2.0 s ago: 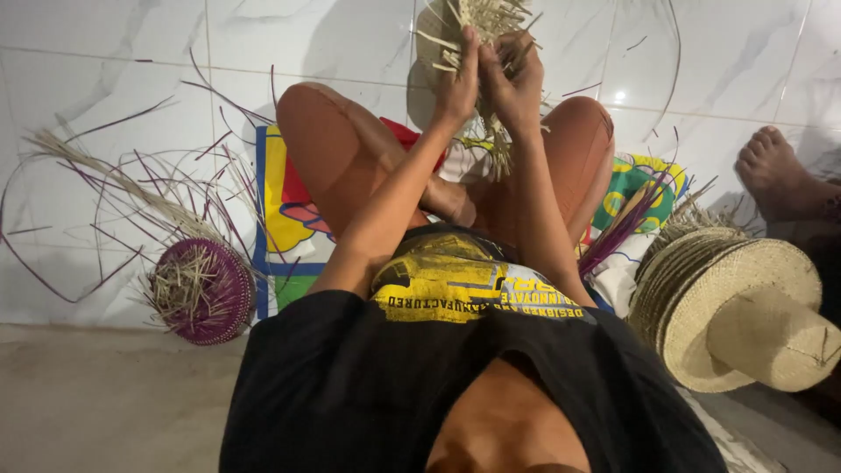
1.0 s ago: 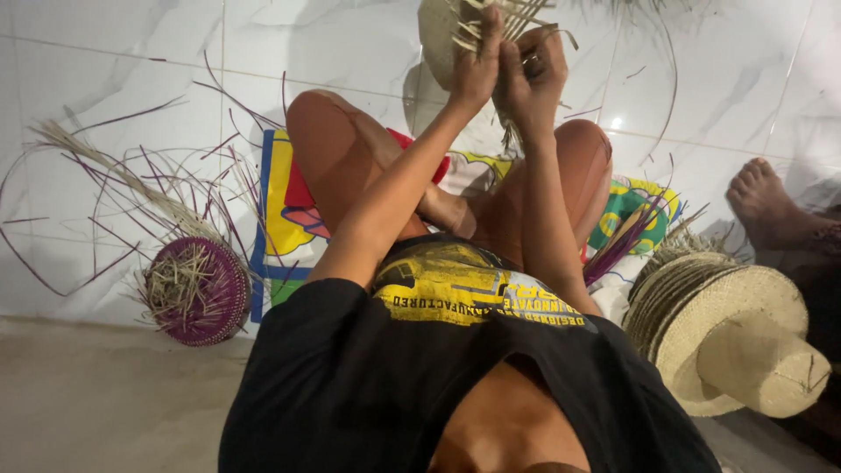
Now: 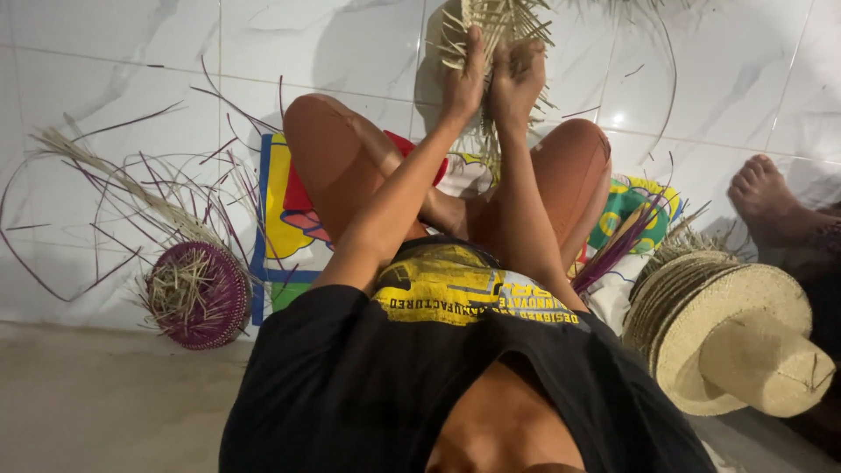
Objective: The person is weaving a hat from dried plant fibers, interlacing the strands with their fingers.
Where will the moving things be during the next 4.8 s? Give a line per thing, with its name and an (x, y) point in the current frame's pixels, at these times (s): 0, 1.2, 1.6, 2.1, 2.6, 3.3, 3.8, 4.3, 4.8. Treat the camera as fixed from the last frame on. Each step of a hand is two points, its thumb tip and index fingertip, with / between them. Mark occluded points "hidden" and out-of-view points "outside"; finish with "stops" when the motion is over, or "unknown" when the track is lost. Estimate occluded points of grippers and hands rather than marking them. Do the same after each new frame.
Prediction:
unfinished straw hat with fringed brim: (484, 55) (503, 60) (503, 71) (486, 58) (486, 60) (481, 62) (483, 70) (490, 75) (482, 68)
left hand: (476, 41)/(484, 33) (488, 49)/(500, 48) (499, 74)/(500, 67) (485, 40)/(497, 37) (491, 43)/(506, 68) (493, 51)/(499, 45) (490, 57)/(511, 66) (499, 46)/(498, 85) (490, 51)/(499, 78)
right hand: (500, 45)/(509, 61) (500, 53)/(507, 58) (509, 65)/(510, 59) (511, 53)/(518, 63) (508, 51)/(515, 58) (515, 46)/(520, 60) (508, 54)/(515, 57) (511, 66)/(512, 73) (514, 55)/(525, 75)

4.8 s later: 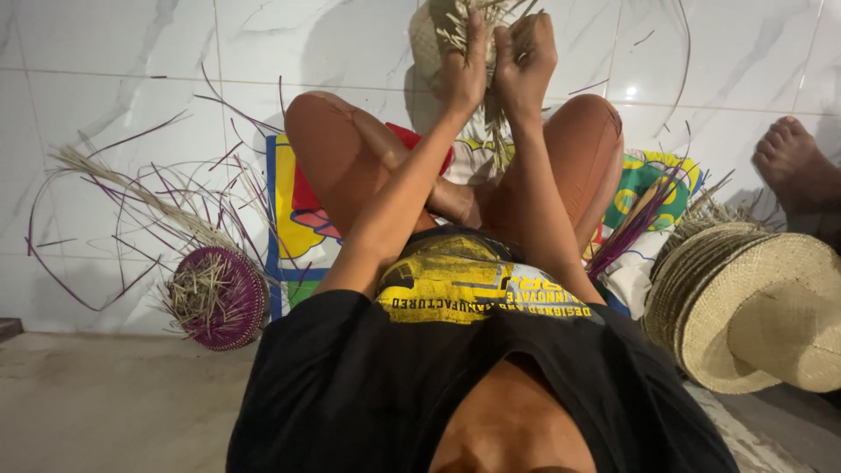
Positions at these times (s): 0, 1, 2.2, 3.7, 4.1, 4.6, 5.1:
unfinished straw hat with fringed brim: (470, 46) (470, 47) (468, 49) (481, 35) (484, 38) (482, 38) (481, 30)
left hand: (476, 28)/(491, 55) (481, 34)/(494, 73) (480, 44)/(496, 59) (470, 28)/(486, 62) (468, 31)/(485, 73) (464, 36)/(483, 79) (482, 46)/(486, 51)
right hand: (502, 29)/(515, 50) (497, 30)/(501, 48) (499, 33)/(507, 34) (493, 38)/(497, 46) (479, 40)/(484, 42) (492, 39)/(489, 41) (496, 36)/(501, 32)

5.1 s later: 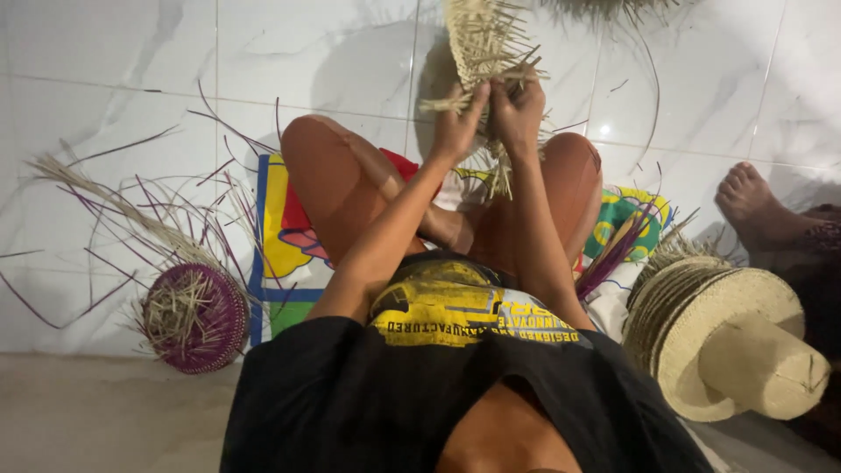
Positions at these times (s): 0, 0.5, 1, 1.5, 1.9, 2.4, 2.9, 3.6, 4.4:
unfinished straw hat with fringed brim: (484, 76) (480, 77) (478, 79) (481, 81) (474, 81) (482, 71) (467, 71) (465, 75) (480, 86)
left hand: (484, 91)/(486, 95) (461, 64)/(470, 109) (467, 70)/(482, 99) (466, 80)/(474, 74) (484, 98)/(490, 92) (469, 56)/(481, 104) (473, 75)/(478, 66) (483, 82)/(498, 95) (484, 86)/(493, 82)
right hand: (496, 82)/(502, 79) (480, 88)/(485, 95) (479, 85)/(486, 92) (491, 86)/(491, 86) (499, 77)/(504, 84) (484, 80)/(493, 84) (498, 86)/(501, 81) (505, 92)/(502, 90) (497, 85)/(506, 91)

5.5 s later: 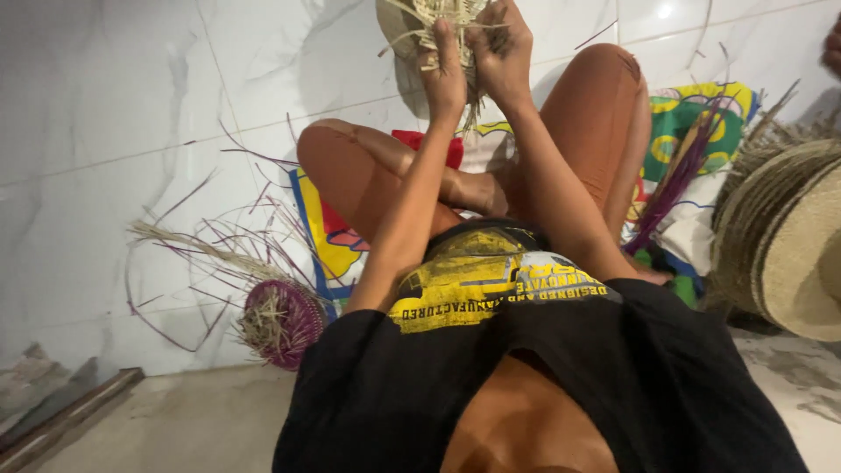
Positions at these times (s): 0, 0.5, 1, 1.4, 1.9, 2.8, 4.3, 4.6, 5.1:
unfinished straw hat with fringed brim: (440, 29) (438, 32) (445, 58) (442, 66) (459, 72) (461, 74) (459, 72) (464, 60) (457, 49)
left hand: (444, 31)/(467, 33) (442, 35)/(462, 30) (436, 57)/(434, 45) (467, 71)/(473, 64) (442, 53)/(462, 93) (438, 47)/(455, 77) (440, 59)/(458, 57) (441, 62)/(468, 65) (453, 55)/(448, 78)
right hand: (470, 30)/(480, 31) (468, 34)/(478, 31) (454, 51)/(462, 52) (482, 57)/(479, 58) (464, 69)/(472, 70) (455, 72)/(465, 81) (469, 49)/(470, 43) (444, 57)/(471, 61) (468, 57)/(477, 63)

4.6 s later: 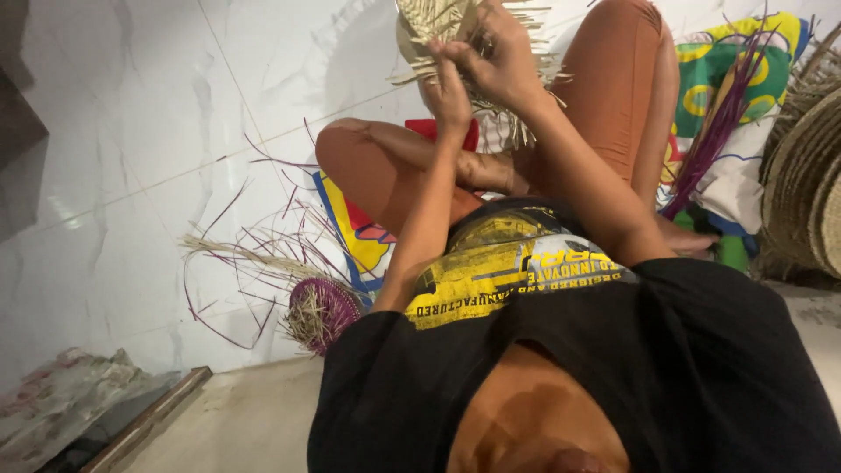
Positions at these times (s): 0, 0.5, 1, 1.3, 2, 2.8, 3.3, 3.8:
unfinished straw hat with fringed brim: (463, 46) (454, 34) (439, 43) (450, 46) (444, 50) (435, 56) (437, 59) (447, 52)
left hand: (440, 51)/(470, 48) (450, 42)/(451, 66) (440, 46)/(469, 65) (438, 46)/(455, 44) (438, 58)/(459, 70) (437, 66)/(450, 49) (453, 65)/(476, 88) (434, 49)/(464, 67)
right hand: (439, 49)/(467, 47) (465, 42)/(476, 46) (473, 30)/(481, 37) (459, 52)/(476, 53) (462, 49)/(471, 47) (460, 38)/(469, 39) (467, 40)/(480, 45) (450, 48)/(473, 55)

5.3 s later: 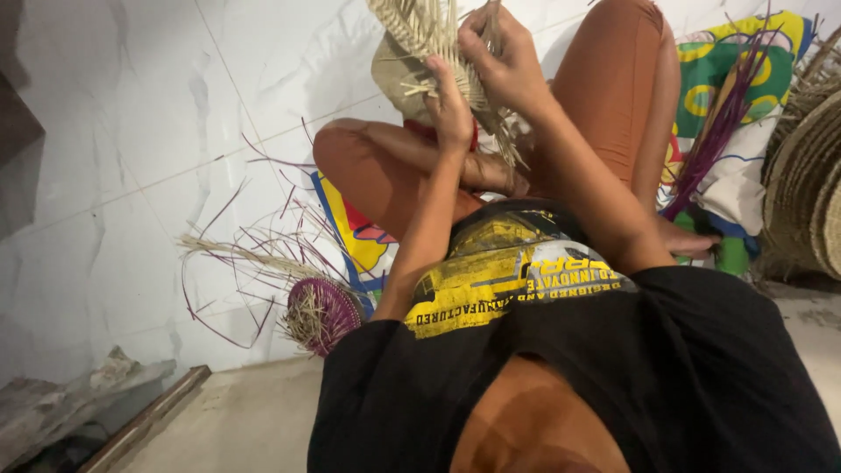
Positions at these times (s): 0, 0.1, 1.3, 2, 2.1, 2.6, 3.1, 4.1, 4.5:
unfinished straw hat with fringed brim: (431, 63) (437, 60) (437, 63) (450, 46) (449, 42) (366, 0) (420, 9) outside outside
left hand: (435, 63)/(459, 57) (442, 64)/(456, 45) (447, 64)/(483, 73) (451, 44)/(473, 31) (457, 48)/(492, 71) outside/(437, 39) (441, 48)/(406, 54) (452, 64)/(389, 46) (456, 59)/(370, 37)
right hand: (462, 38)/(468, 37) (451, 56)/(472, 52) (469, 50)/(476, 52) (470, 39)/(482, 57) (478, 19)/(493, 52) outside (524, 34)/outside outside (443, 51)/outside

